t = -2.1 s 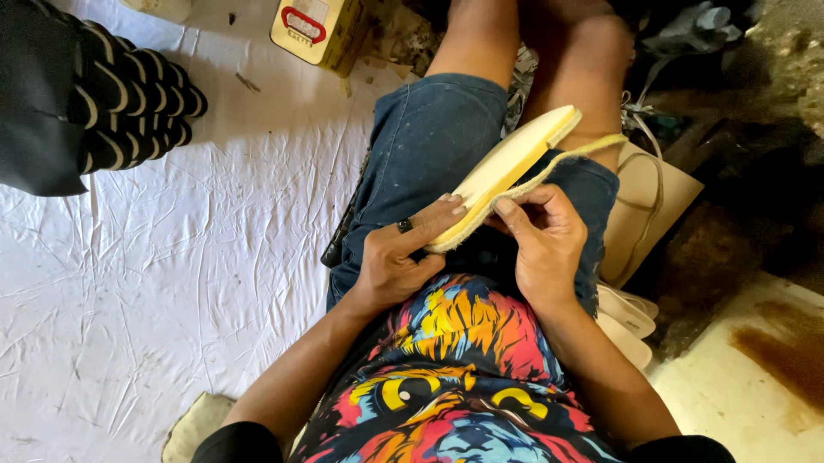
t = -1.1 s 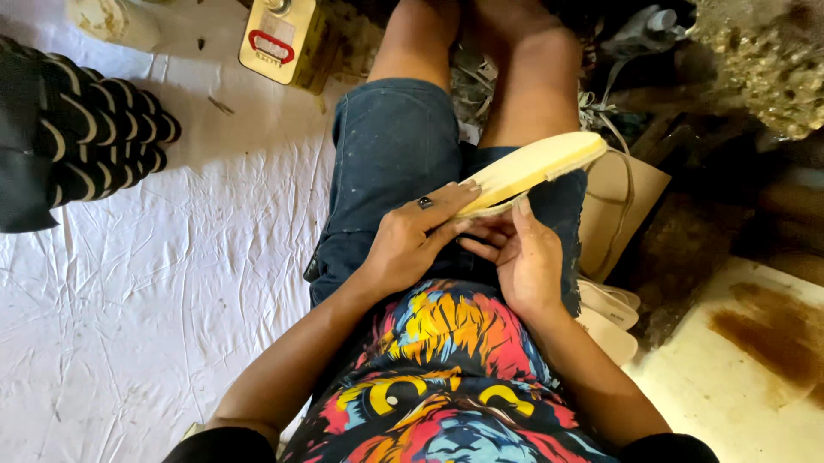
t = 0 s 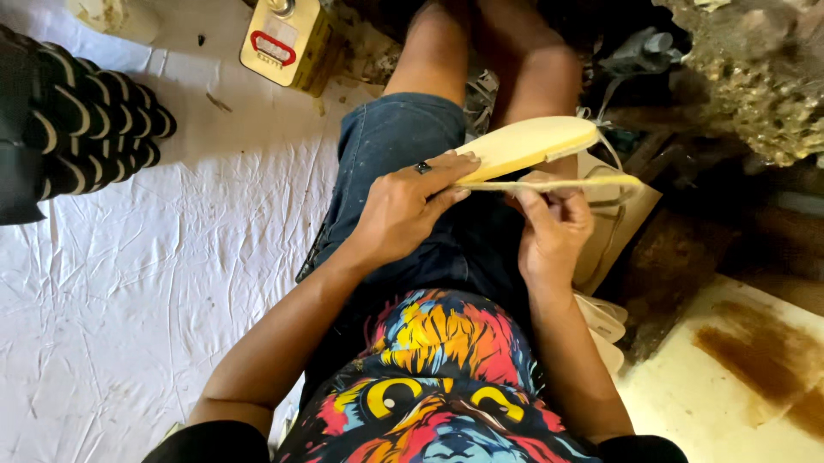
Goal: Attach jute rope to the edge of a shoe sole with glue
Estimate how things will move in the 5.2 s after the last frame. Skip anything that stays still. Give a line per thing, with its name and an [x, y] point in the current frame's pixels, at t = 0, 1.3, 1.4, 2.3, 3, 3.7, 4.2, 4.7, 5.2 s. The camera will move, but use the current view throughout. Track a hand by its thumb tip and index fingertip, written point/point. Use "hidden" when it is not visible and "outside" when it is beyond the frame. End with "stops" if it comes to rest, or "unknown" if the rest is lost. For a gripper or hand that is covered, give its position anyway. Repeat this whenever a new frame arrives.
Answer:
cream shoe sole: [515, 148] [514, 140] [513, 141] [507, 144] [494, 139] [501, 135] [498, 139] [489, 136] [493, 132]
braided jute rope: [521, 185] [517, 157] [512, 155] [524, 160] [521, 159] [538, 145] [548, 148] [542, 146] [540, 133]
orange-handled scissors: hidden hidden hidden hidden hidden hidden outside outside [526, 232]
left hand: [468, 187]/[478, 161] [461, 174]/[476, 153] [459, 177]/[479, 158] [495, 160]/[519, 132] [503, 157]/[507, 142] [524, 154]/[521, 136] [513, 149]/[519, 129] [515, 146]/[510, 135] [514, 138]/[510, 121]
right hand: [521, 192]/[534, 185] [513, 154]/[526, 157] [503, 158]/[525, 160] [551, 169]/[595, 152] [547, 171]/[564, 153] [560, 147]/[571, 134] outside outside [526, 245]/[498, 249]

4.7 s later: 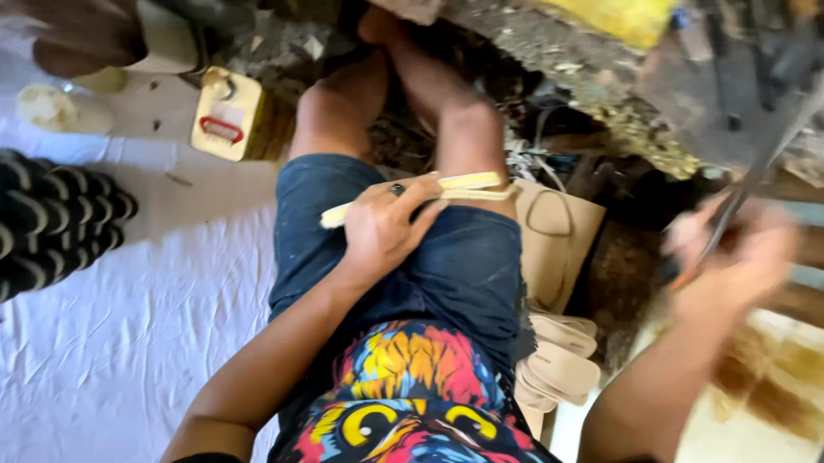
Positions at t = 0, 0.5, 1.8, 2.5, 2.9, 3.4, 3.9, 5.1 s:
braided jute rope: [466, 195] [462, 184] [466, 191] [466, 190] [448, 197] [449, 197] [444, 190] [444, 182]
orange-handled scissors: [731, 208] [473, 269] [473, 251] [466, 244] [479, 233] [563, 242] [771, 100] [745, 56]
right hand: [756, 218]/[730, 211] [473, 283]/[451, 289] [464, 265]/[459, 271] [459, 248]/[461, 265] [467, 251]/[470, 257] [537, 247]/[532, 258] [760, 117]/[791, 128] [620, 159]/[601, 152]

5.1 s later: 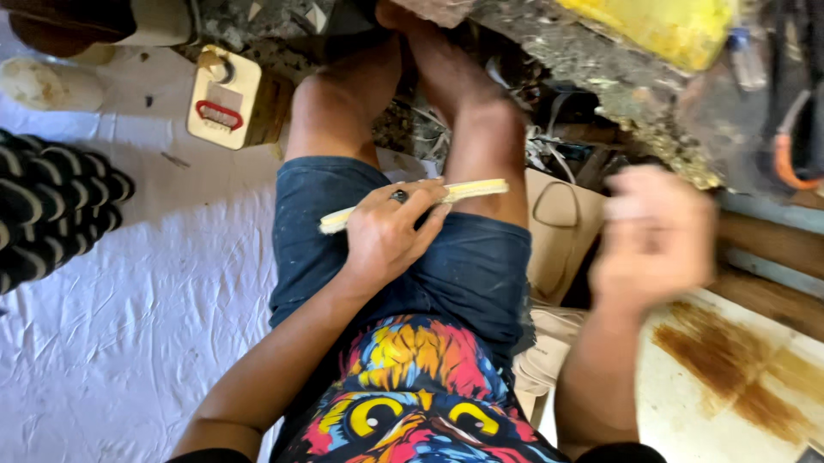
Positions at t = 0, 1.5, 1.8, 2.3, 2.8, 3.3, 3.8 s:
orange-handled scissors: [793, 103] [484, 258] [481, 254] [483, 255] [480, 253] [480, 246] [511, 235]
left hand: [446, 202]/[442, 189] [457, 215]/[447, 197] [455, 214]/[447, 196] [451, 212]/[444, 193] [453, 211]/[444, 195] [454, 210]/[444, 194] [460, 211]/[451, 197]
right hand: [643, 197]/[623, 185] [474, 263]/[473, 285] [469, 264]/[474, 273] [468, 264]/[469, 257] [464, 265]/[466, 263] [469, 251]/[472, 257] [492, 243]/[494, 252]

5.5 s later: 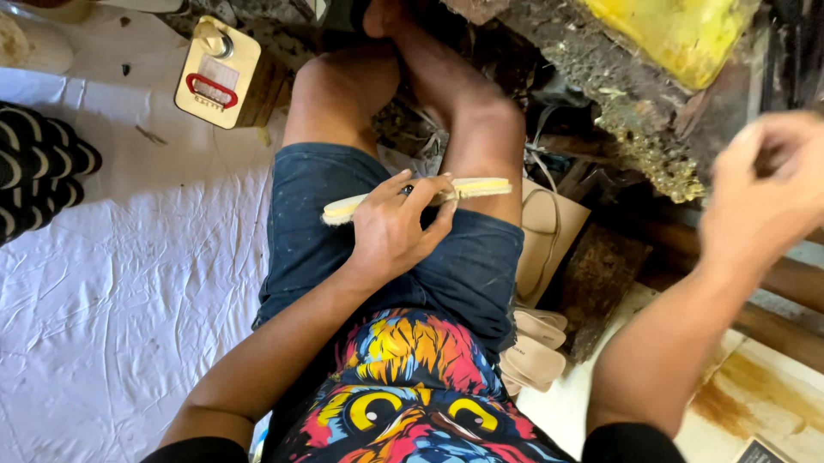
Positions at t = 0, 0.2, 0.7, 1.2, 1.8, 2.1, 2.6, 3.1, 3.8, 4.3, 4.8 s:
cream shoe sole: [422, 195] [426, 197] [428, 197] [433, 196] [443, 203] stops
braided jute rope: [452, 195] [454, 199] [455, 195] [459, 196] [467, 209] stops
small screwdriver with translucent handle: [756, 109] [646, 175] hidden hidden [492, 251] [487, 241] [485, 244] [487, 247] [495, 252] stops
left hand: [448, 200]/[448, 185] [454, 200]/[454, 179] [458, 205]/[454, 187] [461, 204]/[461, 182] [466, 213]/[468, 200] stops
right hand: [746, 138]/[743, 133] [681, 190]/[669, 189] outside outside [497, 262]/[495, 258] [491, 254]/[487, 251] [488, 256]/[481, 252] [489, 257]/[491, 251] [492, 254]/[498, 253] stops

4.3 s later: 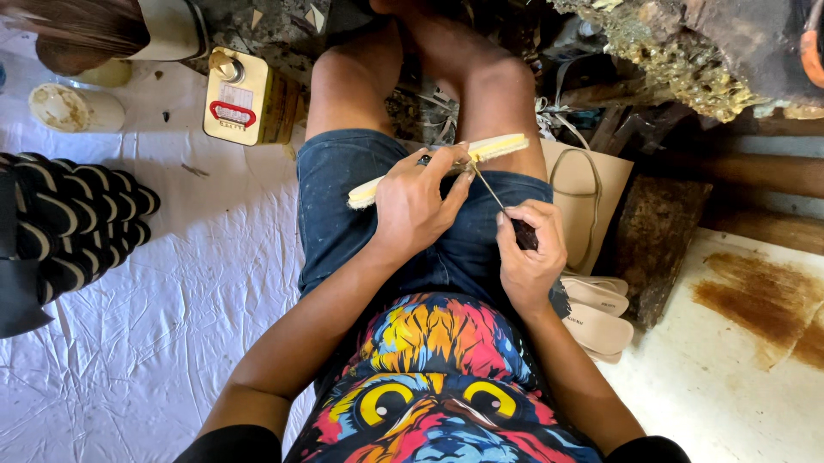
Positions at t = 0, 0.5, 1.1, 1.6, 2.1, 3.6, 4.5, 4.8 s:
cream shoe sole: [440, 165] [439, 165] [438, 164] [438, 165] [439, 165] [453, 196] stops
braided jute rope: [467, 165] [466, 165] [465, 166] [465, 167] [463, 167] [425, 203] stops
small screwdriver with translucent handle: [502, 206] [501, 205] [502, 208] [503, 210] [539, 194] hidden hidden hidden
left hand: [468, 172]/[465, 156] [466, 173]/[464, 157] [466, 173]/[463, 157] [467, 173]/[463, 157] [467, 176]/[463, 153] [407, 232]/[392, 203] [423, 193]/[410, 189] [394, 163]/[410, 174]
right hand: [502, 212]/[508, 210] [502, 210]/[508, 207] [501, 213]/[508, 211] [503, 216]/[510, 216] [539, 193]/[547, 192] [452, 207]/[453, 184] [444, 205]/[448, 188] [447, 202]/[448, 186]

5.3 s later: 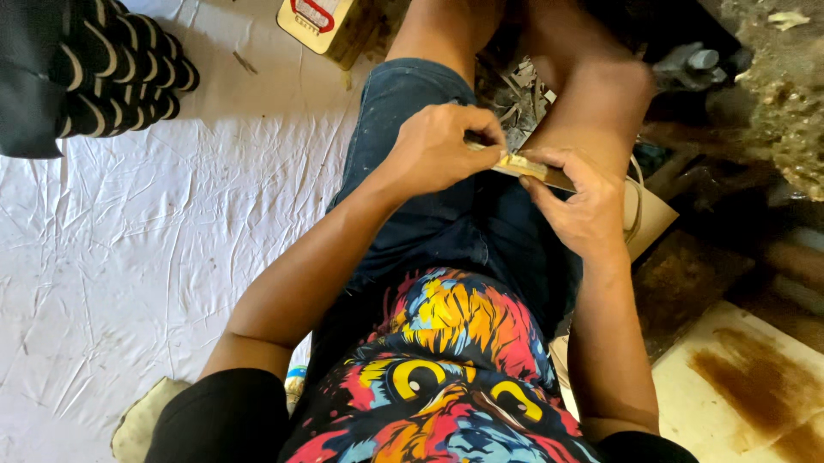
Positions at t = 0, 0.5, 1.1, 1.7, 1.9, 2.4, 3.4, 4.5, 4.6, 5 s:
cream shoe sole: [533, 168] [519, 162] [504, 161] [498, 162] [499, 163] [500, 164] [509, 173] [501, 169] [500, 171] [511, 174]
braided jute rope: [507, 165] [491, 156] [488, 157] [484, 160] [486, 161] [487, 163] [495, 170] [491, 171] [490, 173] [499, 174]
left hand: [506, 151]/[503, 144] [442, 104]/[451, 65] [484, 160]/[492, 142] [485, 165]/[490, 146] [484, 165]/[490, 151] [485, 169]/[493, 154] [483, 172]/[490, 162] stops
right hand: [516, 174]/[528, 155] [518, 169]/[525, 155] [507, 163]/[507, 160] [505, 166]/[503, 162] [503, 165]/[501, 161] [501, 166]/[505, 157] [526, 159]/[519, 158] [508, 181]/[511, 170] [514, 174]/[514, 171] [515, 185]/[525, 157]

